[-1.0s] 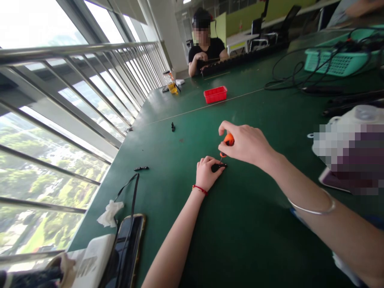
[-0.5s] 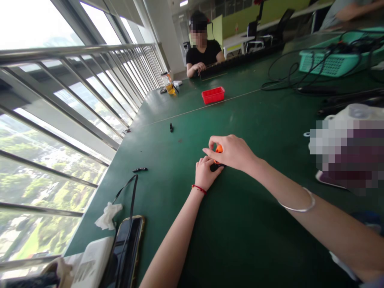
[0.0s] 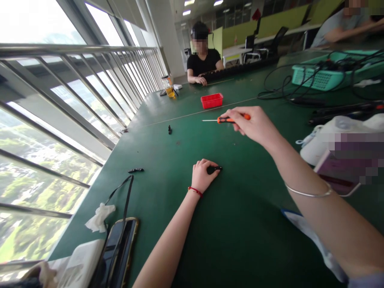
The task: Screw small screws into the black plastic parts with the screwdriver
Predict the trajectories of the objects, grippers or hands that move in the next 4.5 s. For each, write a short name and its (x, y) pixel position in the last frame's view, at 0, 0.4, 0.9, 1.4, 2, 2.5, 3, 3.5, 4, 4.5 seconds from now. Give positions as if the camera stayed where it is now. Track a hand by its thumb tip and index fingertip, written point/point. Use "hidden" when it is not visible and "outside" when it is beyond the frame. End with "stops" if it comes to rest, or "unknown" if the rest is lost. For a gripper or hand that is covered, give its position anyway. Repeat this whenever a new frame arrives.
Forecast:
orange and black screwdriver: (227, 119) (224, 151) (221, 160) (221, 161) (221, 160) (222, 158) (222, 158) (234, 147) stops
small black plastic part: (214, 169) (213, 169) (214, 169) (220, 168) (217, 169) (221, 167) (220, 167) (219, 168) (178, 171) (157, 182)
left hand: (218, 171)/(217, 168) (219, 169)/(218, 169) (219, 169)/(219, 169) (221, 168)/(223, 169) (218, 167)/(220, 169) (220, 169)/(221, 168) (219, 168)/(220, 167) (222, 177)/(224, 177) (183, 174)/(183, 175) (155, 183)/(153, 185)
right hand: (229, 115)/(225, 125) (225, 163)/(223, 158) (223, 169)/(221, 168) (223, 169)/(222, 168) (223, 169)/(223, 168) (224, 167)/(223, 166) (224, 168)/(222, 166) (236, 152)/(231, 154) stops

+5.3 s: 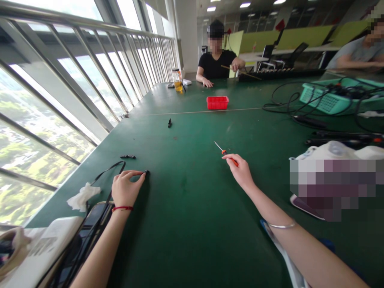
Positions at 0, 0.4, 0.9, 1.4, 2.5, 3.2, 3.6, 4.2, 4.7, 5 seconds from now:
orange and black screwdriver: (227, 154) (226, 155) (227, 155) (229, 155) (219, 151) (219, 151) (215, 148) (216, 151) stops
small black plastic part: (146, 173) (145, 173) (146, 174) (203, 164) stops
left hand: (145, 174)/(143, 176) (144, 174)/(142, 176) (146, 175)/(143, 176) (202, 167)/(202, 165) (205, 167)/(205, 166) stops
right hand: (228, 159)/(223, 160) (228, 159)/(222, 160) (227, 160)/(223, 159) (229, 159)/(229, 155) (216, 143)/(221, 148) (215, 144)/(221, 149) (212, 142)/(215, 141) (214, 141)/(218, 147) (213, 143)/(217, 148) (212, 140)/(218, 151)

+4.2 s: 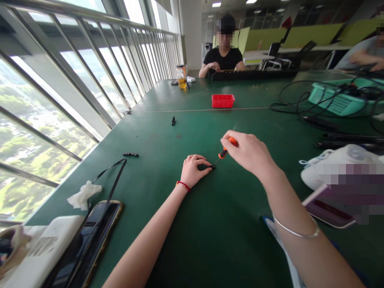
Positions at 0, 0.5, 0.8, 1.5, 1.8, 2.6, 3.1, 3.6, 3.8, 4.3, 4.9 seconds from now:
right hand: (223, 141)/(227, 147) (222, 142)/(226, 148) (222, 139)/(227, 151) (222, 143)/(226, 146) (221, 142)/(227, 148) (225, 148)/(226, 140) (223, 142)/(227, 143) (223, 144)/(226, 146) (225, 142)/(227, 146) (221, 144)/(225, 144) (223, 143)/(224, 140)

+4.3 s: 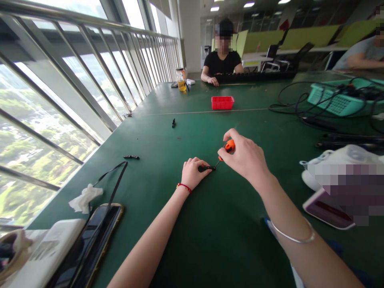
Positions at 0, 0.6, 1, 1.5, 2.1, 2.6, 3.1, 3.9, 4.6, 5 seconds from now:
right hand: (222, 146)/(225, 145) (224, 144)/(225, 142) (221, 147)/(225, 141) (221, 145)/(225, 147) (220, 143)/(224, 149) (216, 146)/(220, 151) (217, 145)/(221, 151) (217, 145)/(221, 151) (218, 145)/(221, 151) (215, 149)/(219, 144)

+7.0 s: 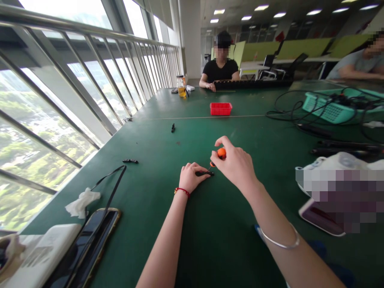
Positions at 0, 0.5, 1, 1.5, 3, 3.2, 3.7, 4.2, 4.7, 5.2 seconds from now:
orange and black screwdriver: (217, 159) (218, 159) (217, 159) (213, 160) (217, 162) (217, 161) (216, 161) (216, 161) (231, 143) (219, 166)
right hand: (214, 152)/(217, 150) (217, 150)/(220, 149) (215, 156)/(218, 151) (211, 153)/(213, 152) (216, 152)/(218, 156) (213, 153)/(219, 149) (212, 154)/(218, 155) (210, 158)/(215, 152) (224, 144)/(221, 147) (215, 175)/(214, 171)

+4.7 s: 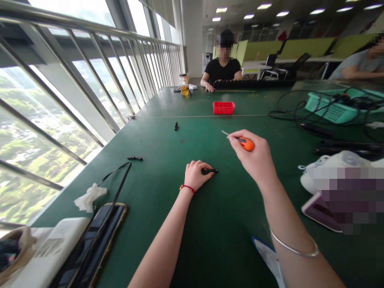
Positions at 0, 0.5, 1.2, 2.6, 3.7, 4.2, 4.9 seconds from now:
orange and black screwdriver: (238, 139) (223, 163) (219, 164) (219, 165) (231, 156) stops
right hand: (231, 140)/(228, 143) (219, 172)/(218, 168) (217, 174)/(217, 172) (218, 173)/(217, 172) (230, 147)/(236, 153) stops

